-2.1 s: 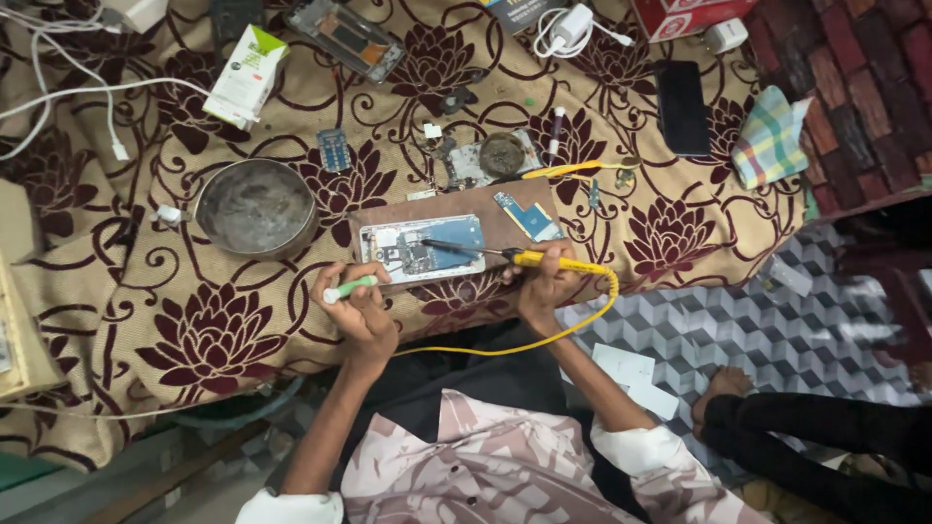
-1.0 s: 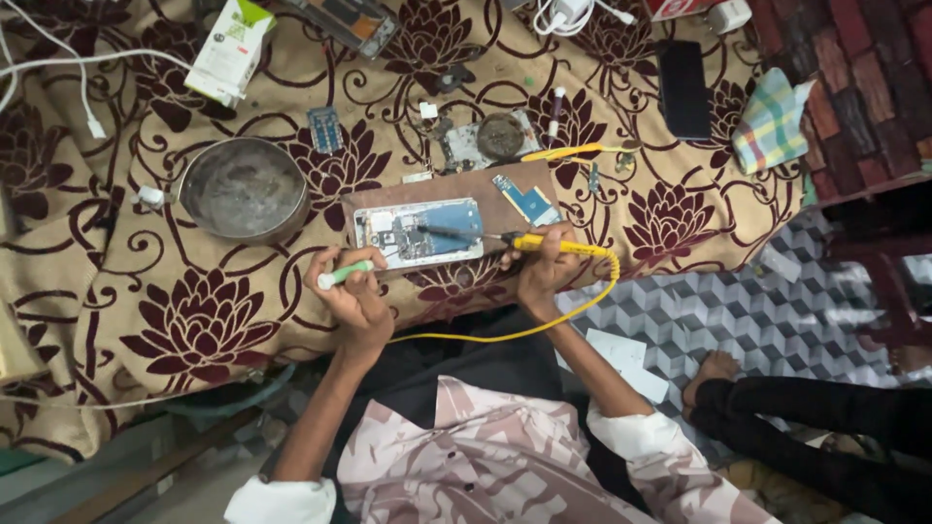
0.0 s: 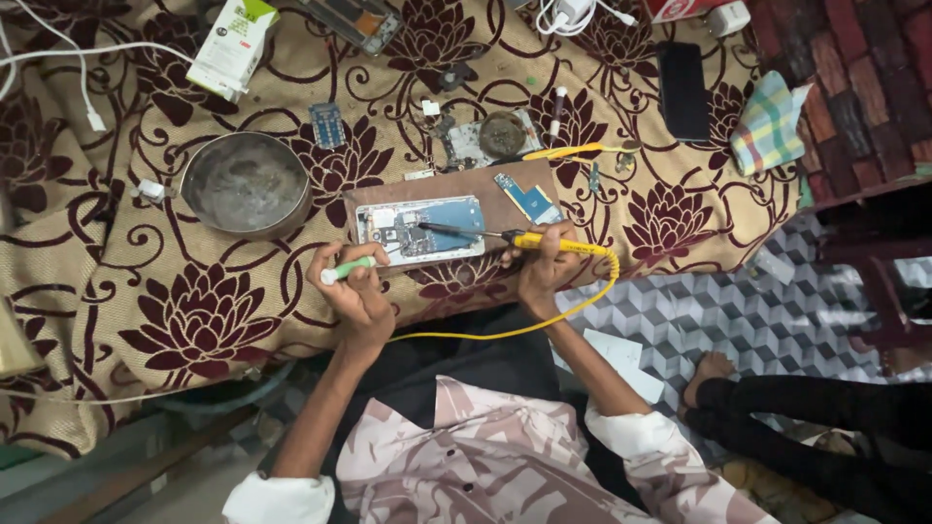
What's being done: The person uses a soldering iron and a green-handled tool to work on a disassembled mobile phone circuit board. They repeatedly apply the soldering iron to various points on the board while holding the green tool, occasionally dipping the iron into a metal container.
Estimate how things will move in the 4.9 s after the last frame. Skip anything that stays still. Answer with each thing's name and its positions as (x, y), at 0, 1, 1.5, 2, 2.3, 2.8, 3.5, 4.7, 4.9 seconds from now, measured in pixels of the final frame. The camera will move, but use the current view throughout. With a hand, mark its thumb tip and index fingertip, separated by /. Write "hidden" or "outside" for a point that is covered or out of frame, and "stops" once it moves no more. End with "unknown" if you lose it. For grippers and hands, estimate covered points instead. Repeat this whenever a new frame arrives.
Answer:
yellow soldering iron: (530, 240) (530, 238) (529, 240) (527, 238) (509, 221) (478, 203) (485, 176) (513, 234) (520, 235)
right hand: (553, 231)/(543, 233) (554, 234)/(544, 235) (553, 232)/(544, 235) (550, 228)/(542, 234) (519, 206)/(524, 222) (448, 199)/(453, 200) (462, 155)/(476, 168) (526, 216)/(527, 237) (535, 217)/(535, 231)

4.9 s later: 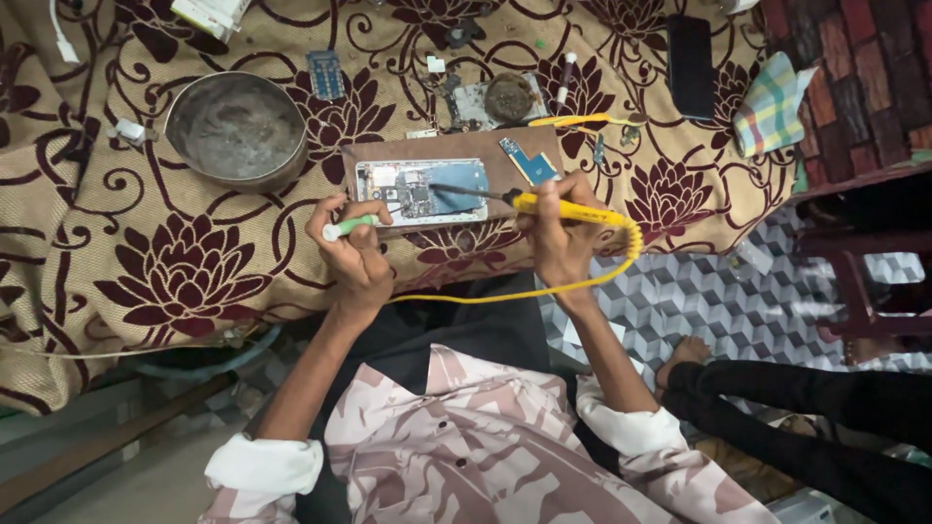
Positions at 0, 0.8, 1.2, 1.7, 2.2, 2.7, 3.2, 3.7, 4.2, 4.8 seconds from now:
yellow soldering iron: (530, 204) (583, 119) (574, 122) (571, 111) (573, 108) (567, 105) (588, 84) (586, 79) (573, 82) (565, 93)
right hand: (547, 185)/(545, 201) (604, 100)/(593, 123) (593, 106)/(584, 124) (588, 97)/(582, 118) (592, 89)/(584, 114) (577, 81)/(578, 106) (603, 61)/(600, 80) (601, 58)/(604, 78) (581, 80)/(587, 58) (578, 66)/(571, 92)

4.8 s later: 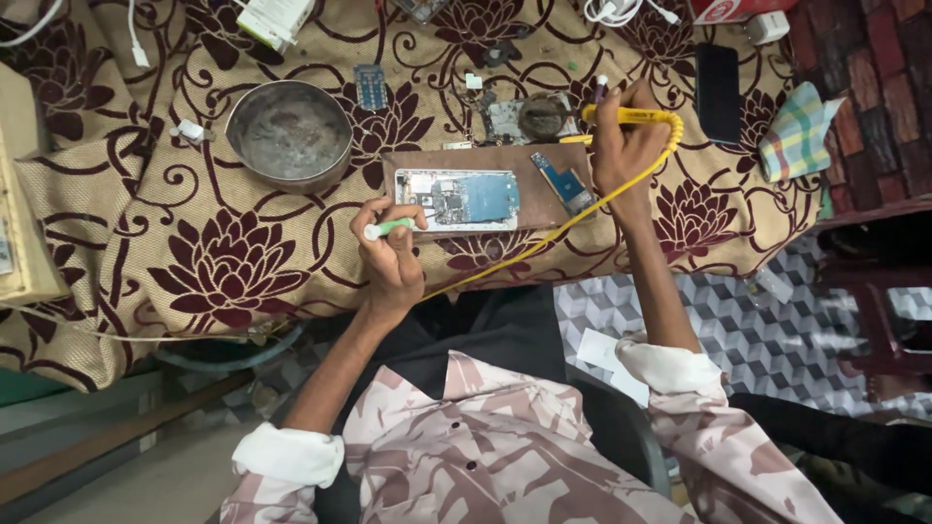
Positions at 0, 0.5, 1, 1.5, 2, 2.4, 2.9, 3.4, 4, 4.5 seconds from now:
yellow soldering iron: (597, 114) (622, 128) (567, 207) (568, 215) (566, 216) (565, 215) (566, 217) (566, 214) (562, 218) (551, 209)
right hand: (611, 89)/(602, 113) (622, 131)/(625, 117) (596, 191)/(572, 198) (598, 206)/(584, 207) (592, 209)/(580, 209) (592, 206)/(578, 207) (593, 209)/(581, 211) (592, 208)/(579, 209) (587, 209)/(578, 213) (568, 196)/(569, 208)

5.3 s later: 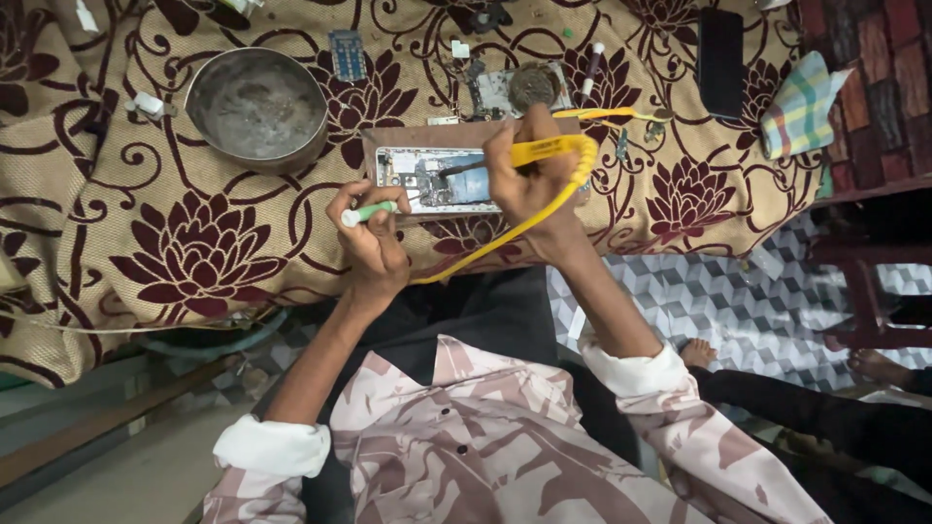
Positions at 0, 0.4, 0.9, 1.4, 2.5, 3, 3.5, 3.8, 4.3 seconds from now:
yellow soldering iron: (524, 153) (535, 153) (547, 166) (553, 190) (618, 113) (611, 102) (601, 107) stops
right hand: (500, 122)/(513, 147) (545, 131)/(545, 150) (561, 148)/(561, 165) (578, 175)/(571, 190) (641, 94)/(631, 112) (631, 86)/(620, 105) (621, 88)/(610, 108) (628, 76)/(619, 94) (615, 82)/(607, 100)

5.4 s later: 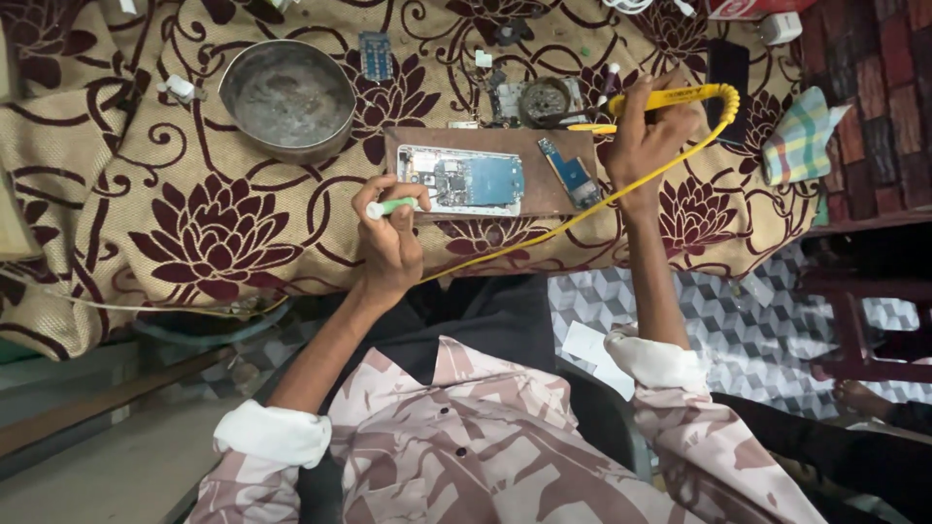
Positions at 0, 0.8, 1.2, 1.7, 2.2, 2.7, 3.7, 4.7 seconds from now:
yellow soldering iron: (623, 103) (636, 100) (629, 92) (627, 103) (623, 109) (621, 147) (566, 204) (573, 198)
right hand: (640, 88)/(637, 89) (653, 78)/(644, 103) (645, 74)/(636, 93) (650, 88)/(633, 98) (649, 86)/(631, 105) (655, 139)/(620, 144) (607, 194)/(582, 197) (610, 191)/(583, 192)

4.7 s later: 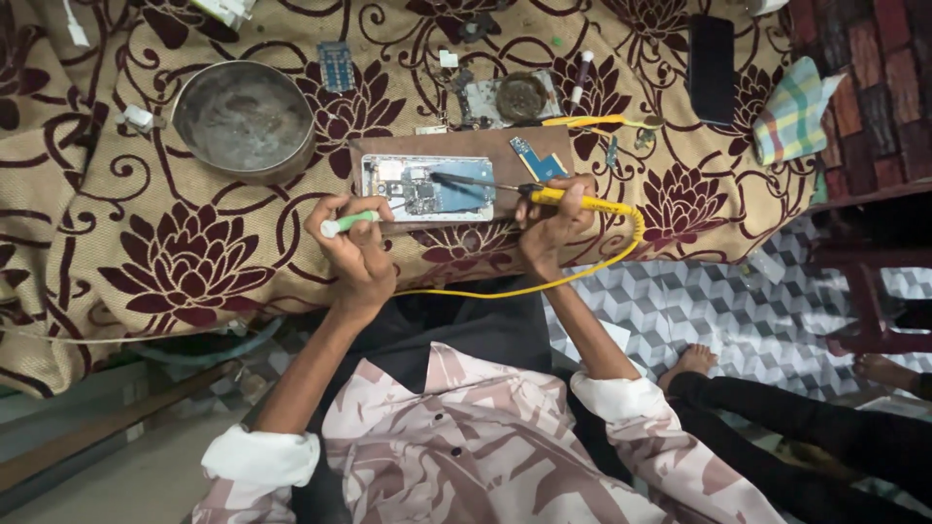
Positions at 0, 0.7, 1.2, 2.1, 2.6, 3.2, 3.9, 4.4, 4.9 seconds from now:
yellow soldering iron: (546, 196) (546, 198) (546, 199) (545, 202) (547, 204) (543, 197) (507, 175) (525, 188) (543, 198)
right hand: (583, 188)/(557, 189) (586, 189)/(559, 191) (580, 190)/(563, 194) (582, 190)/(559, 194) (584, 192)/(563, 197) (571, 185)/(561, 189) (517, 150)/(528, 182) (554, 169)/(548, 184) (579, 185)/(560, 189)

